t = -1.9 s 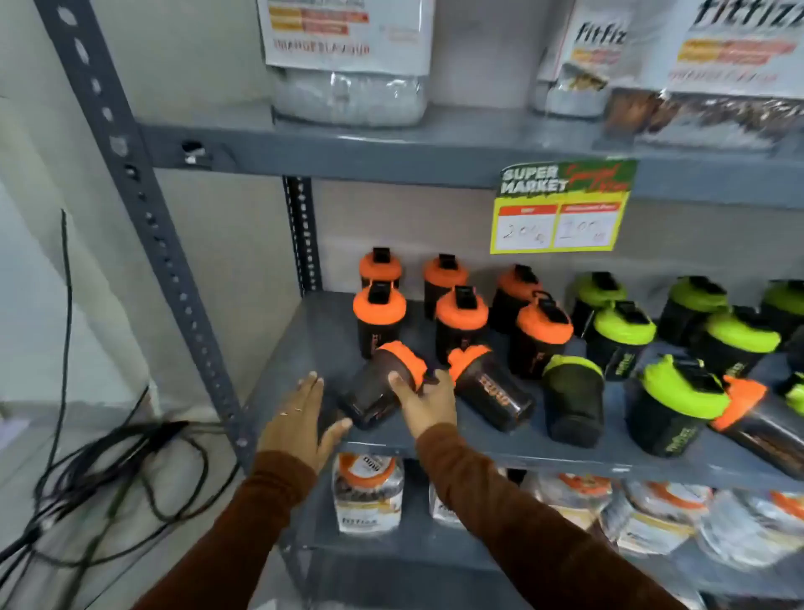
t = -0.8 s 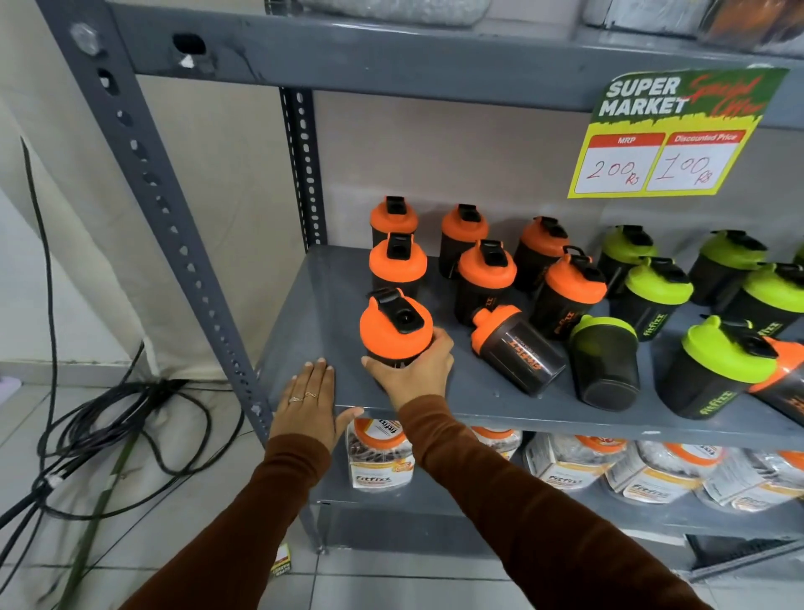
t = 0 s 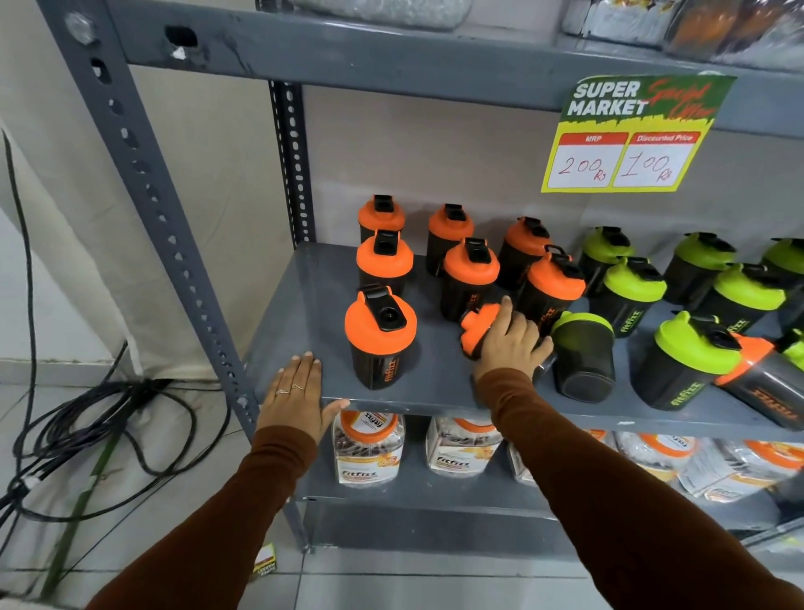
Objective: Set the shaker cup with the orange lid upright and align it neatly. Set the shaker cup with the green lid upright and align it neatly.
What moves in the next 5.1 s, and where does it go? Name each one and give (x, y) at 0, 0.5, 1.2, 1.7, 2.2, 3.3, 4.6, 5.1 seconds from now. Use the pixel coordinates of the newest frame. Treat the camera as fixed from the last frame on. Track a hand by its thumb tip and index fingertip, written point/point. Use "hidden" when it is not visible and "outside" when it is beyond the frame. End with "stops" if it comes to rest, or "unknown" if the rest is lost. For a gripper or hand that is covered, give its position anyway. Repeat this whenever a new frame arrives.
black shaker cup with orange lid: (500, 340) (473, 336) (464, 336) stops
black shaker cup with green lid: (584, 356) (584, 356) (584, 354) (695, 303) outside (747, 364) stops
black shaker cup with orange lid: (766, 380) (766, 380) (766, 380) (766, 380) (766, 380) (800, 358) outside (605, 312)
left hand: (347, 394)/(311, 358) (361, 412)/(333, 403) (549, 399)/(513, 408) (576, 389)/(533, 400) (573, 394)/(544, 378) (576, 391)/(544, 378) (591, 397)/(538, 389) (541, 400)/(504, 408)
right hand: (485, 359)/(509, 308) (448, 354)/(500, 314) (566, 340)/(617, 341) (657, 332)/(736, 281) outside (762, 427)/outside (803, 302)/outside (570, 354)/(591, 312)

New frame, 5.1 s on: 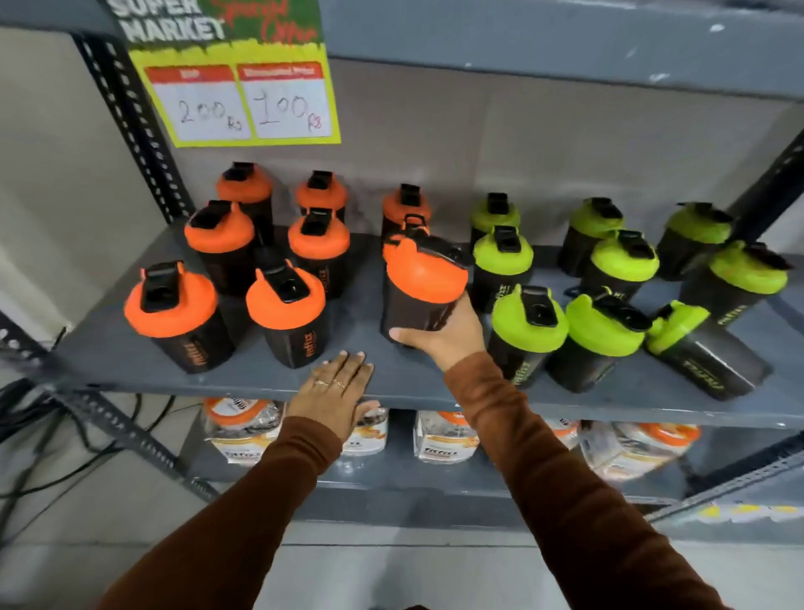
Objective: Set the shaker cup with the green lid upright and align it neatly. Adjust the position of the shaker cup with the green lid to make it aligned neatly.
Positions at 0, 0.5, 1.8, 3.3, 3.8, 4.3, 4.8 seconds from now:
black shaker cup with green lid: (595, 341) (595, 341) (595, 341) (664, 338) (672, 342) stops
black shaker cup with orange lid: (422, 287) (421, 316) stops
black shaker cup with green lid: (707, 351) (707, 351) (705, 323) (758, 347) (779, 353) stops
left hand: (372, 382)/(354, 389) (374, 386)/(356, 384) (526, 397)/(462, 384) (682, 378)/(620, 339) (676, 393)/(623, 347) (672, 392)/(619, 350) (671, 395)/(619, 353)
right hand: (385, 333)/(432, 287) (392, 358)/(441, 313) (675, 345)/(734, 310) (726, 378)/(796, 350) (741, 389)/outside (749, 392)/outside (742, 395)/outside

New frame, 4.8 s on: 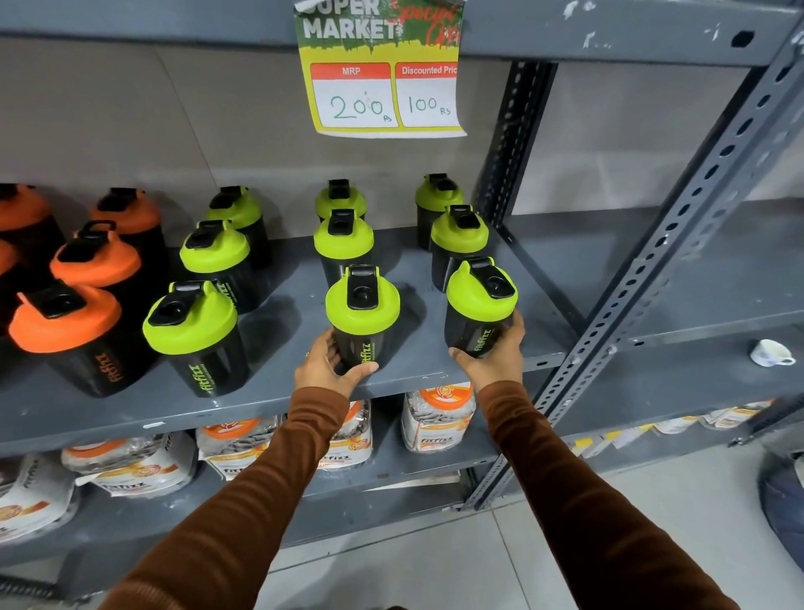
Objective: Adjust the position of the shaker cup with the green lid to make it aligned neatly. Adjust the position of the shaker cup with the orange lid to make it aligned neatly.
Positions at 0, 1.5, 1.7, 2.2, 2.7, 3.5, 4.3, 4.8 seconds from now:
black shaker cup with green lid: (199, 340) (199, 340) (199, 339) (203, 337) (204, 340) (209, 341) (218, 337) (217, 340)
left hand: (380, 367)/(342, 334) (287, 369)/(235, 364) (248, 374)/(161, 365) (242, 376)/(196, 357) (250, 386)/(203, 360) (246, 390)/(206, 361) (118, 378)/(63, 340) (97, 400)/(76, 344)
right hand: (450, 353)/(505, 309) (346, 370)/(409, 320) (334, 369)/(398, 314) (332, 363)/(390, 323) (326, 373)/(385, 327) (327, 373)/(387, 326) (182, 385)/(253, 337) (183, 386)/(251, 349)

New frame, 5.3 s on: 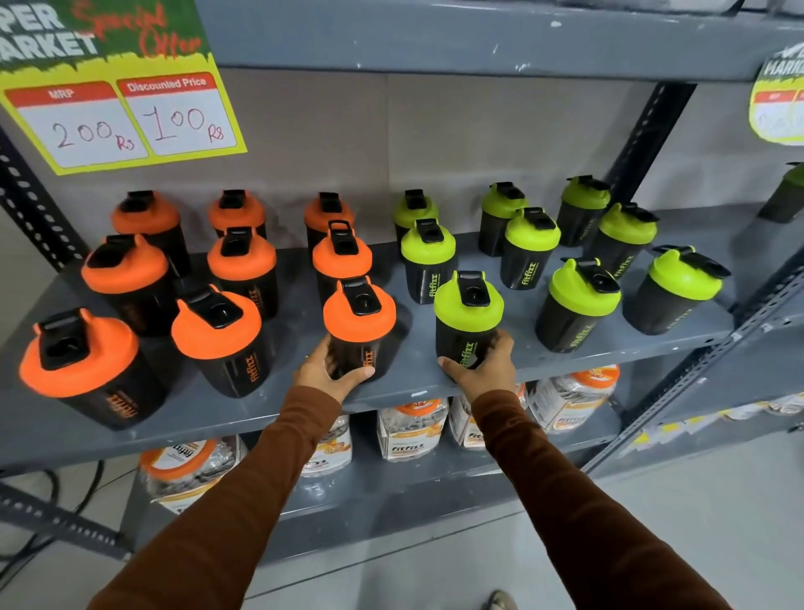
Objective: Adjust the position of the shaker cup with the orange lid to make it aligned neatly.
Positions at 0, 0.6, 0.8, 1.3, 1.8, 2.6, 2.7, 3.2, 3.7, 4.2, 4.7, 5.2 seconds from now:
black shaker cup with orange lid: (93, 370) (93, 370) (93, 370) (93, 370) (93, 370) (93, 370) (93, 370) (93, 370) (93, 370) (93, 370) (126, 365) (130, 367)
black shaker cup with orange lid: (222, 342) (222, 342) (222, 342) (222, 342) (222, 342) (242, 340) (247, 344) (248, 351) (246, 353) (241, 355) (262, 351) (257, 353)
left hand: (372, 373)/(344, 337) (370, 379)/(337, 340) (369, 381)/(337, 341) (368, 383)/(336, 343) (371, 385)/(329, 336) (262, 383)/(223, 348) (264, 389)/(234, 347) (274, 398)/(238, 363) (274, 397)/(238, 363) (144, 409)/(91, 415) (138, 420)/(98, 386) (126, 430)/(109, 383)
right hand: (440, 360)/(482, 331) (443, 368)/(482, 333) (444, 369)/(482, 335) (444, 366)/(480, 334) (434, 365)/(503, 332) (344, 379)/(388, 337) (343, 379)/(389, 337) (343, 387)/(385, 343) (346, 388)/(385, 343) (231, 419)/(288, 360) (234, 406)/(286, 352) (229, 404)/(284, 360)

